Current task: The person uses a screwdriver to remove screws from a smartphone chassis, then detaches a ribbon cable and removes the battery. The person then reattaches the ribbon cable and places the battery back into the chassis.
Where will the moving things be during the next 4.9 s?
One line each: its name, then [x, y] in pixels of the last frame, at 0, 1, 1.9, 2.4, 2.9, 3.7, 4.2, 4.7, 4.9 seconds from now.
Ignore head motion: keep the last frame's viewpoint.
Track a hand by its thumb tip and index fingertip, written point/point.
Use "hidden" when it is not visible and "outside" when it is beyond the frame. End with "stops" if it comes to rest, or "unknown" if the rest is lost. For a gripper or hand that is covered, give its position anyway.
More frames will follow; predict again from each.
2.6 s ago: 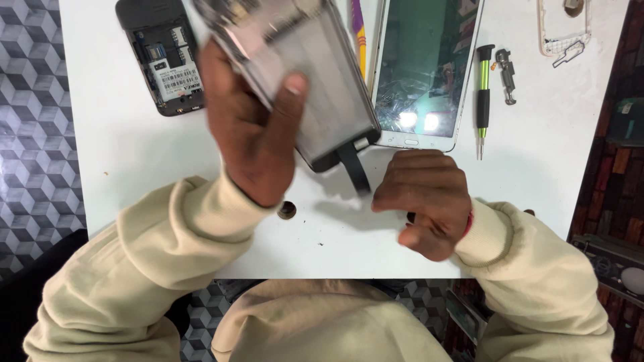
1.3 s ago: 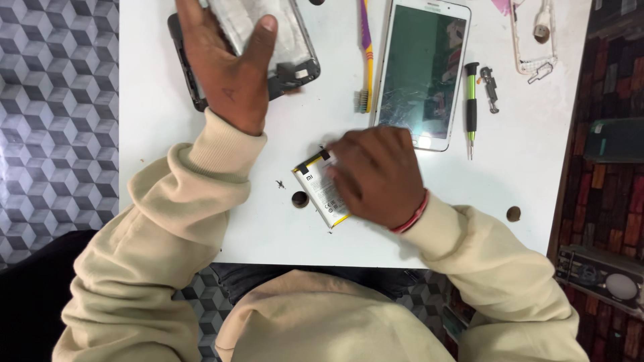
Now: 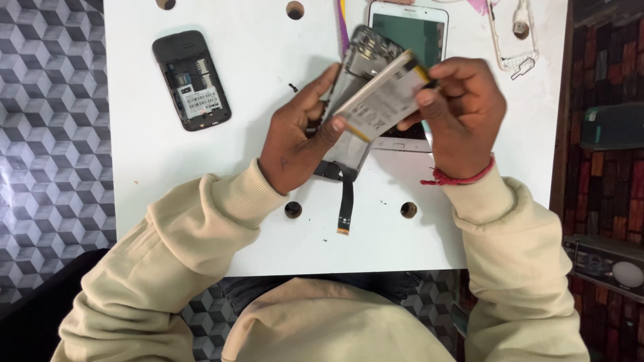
opened smartphone chassis: [354, 103] [372, 109] [378, 115] [368, 120] [373, 125] [379, 144] [373, 131] [359, 122] [348, 114]
Mi phone battery with yellow edges: [383, 98] [358, 133] [365, 141] [358, 146] [362, 149] [369, 159] [363, 152] [354, 146] [347, 138]
black ribbon cable: [346, 206] [329, 208] [341, 206] [344, 213] [349, 214] [358, 211] [353, 211] [351, 208] [350, 206]
left hand: [342, 119]/[331, 67] [340, 119]/[337, 74] [360, 141]/[348, 87] [359, 141]/[342, 92] [362, 147]/[346, 100] [374, 167]/[352, 124] [363, 154]/[341, 112] [348, 132]/[334, 97] [339, 124]/[323, 89]
right hand: [424, 91]/[431, 76] [387, 120]/[432, 83] [397, 118]/[437, 74] [387, 122]/[425, 84] [390, 123]/[428, 77] [402, 143]/[406, 136] [395, 141]/[391, 111] [383, 126]/[384, 103] [383, 140]/[384, 117]

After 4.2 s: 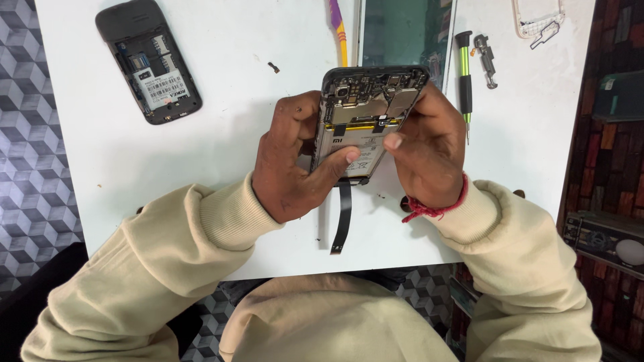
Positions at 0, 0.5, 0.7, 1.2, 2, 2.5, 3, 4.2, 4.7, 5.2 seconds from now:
opened smartphone chassis: [364, 125] [347, 115] [335, 106] [309, 84] [321, 97] [323, 100] [336, 110] [336, 120] [337, 120] [334, 134]
Mi phone battery with yellow edges: [353, 150] [342, 144] [334, 135] [317, 114] [326, 126] [325, 129] [336, 136] [333, 146] [333, 147] [331, 159]
black ribbon cable: [344, 218] [342, 217] [340, 213] [354, 191] [352, 218] [353, 168] [343, 147] [337, 144] [336, 145] [335, 158]
left hand: [354, 152]/[326, 104] [335, 128]/[317, 84] [324, 119]/[303, 76] [304, 98]/[282, 60] [315, 109]/[293, 67] [317, 111]/[294, 68] [339, 132]/[309, 73] [337, 130]/[309, 84] [339, 128]/[311, 86] [322, 132]/[311, 102]
right hand: [391, 137]/[385, 100] [376, 122]/[377, 91] [376, 139]/[376, 113] [348, 177]/[333, 169] [339, 183]/[325, 178] [359, 164]/[352, 154] [354, 141]/[362, 139] [369, 130]/[349, 108] [368, 132]/[346, 103] [372, 139]/[345, 118]

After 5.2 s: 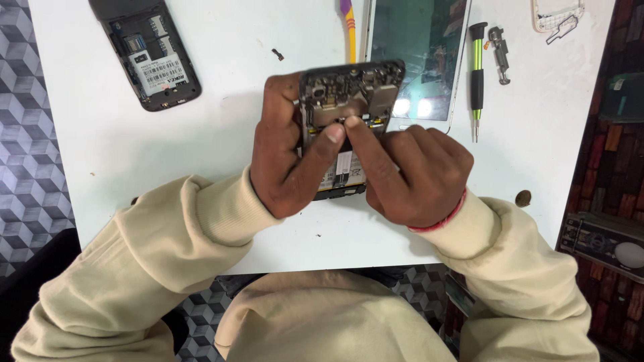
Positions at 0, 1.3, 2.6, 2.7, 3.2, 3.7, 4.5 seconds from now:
opened smartphone chassis: [344, 129] [353, 167] [320, 140] [319, 136] [307, 124] [306, 125] [299, 113]
Mi phone battery with yellow edges: [340, 156] [349, 192] [329, 168] [327, 164] [319, 153] [319, 155] [313, 145]
black ribbon cable: [344, 155] [351, 182] [324, 164] [323, 161] [316, 152] [316, 154] [308, 143]
left hand: [331, 126]/[320, 94] [332, 164]/[329, 134] [311, 123]/[288, 68] [309, 119]/[277, 63] [289, 121]/[259, 42] [290, 114]/[266, 49] [283, 110]/[244, 28]
right hand: [383, 136]/[356, 113] [363, 164]/[392, 103] [373, 163]/[364, 110] [375, 166]/[363, 105] [364, 185]/[343, 105] [361, 186]/[345, 103] [364, 185]/[346, 96]

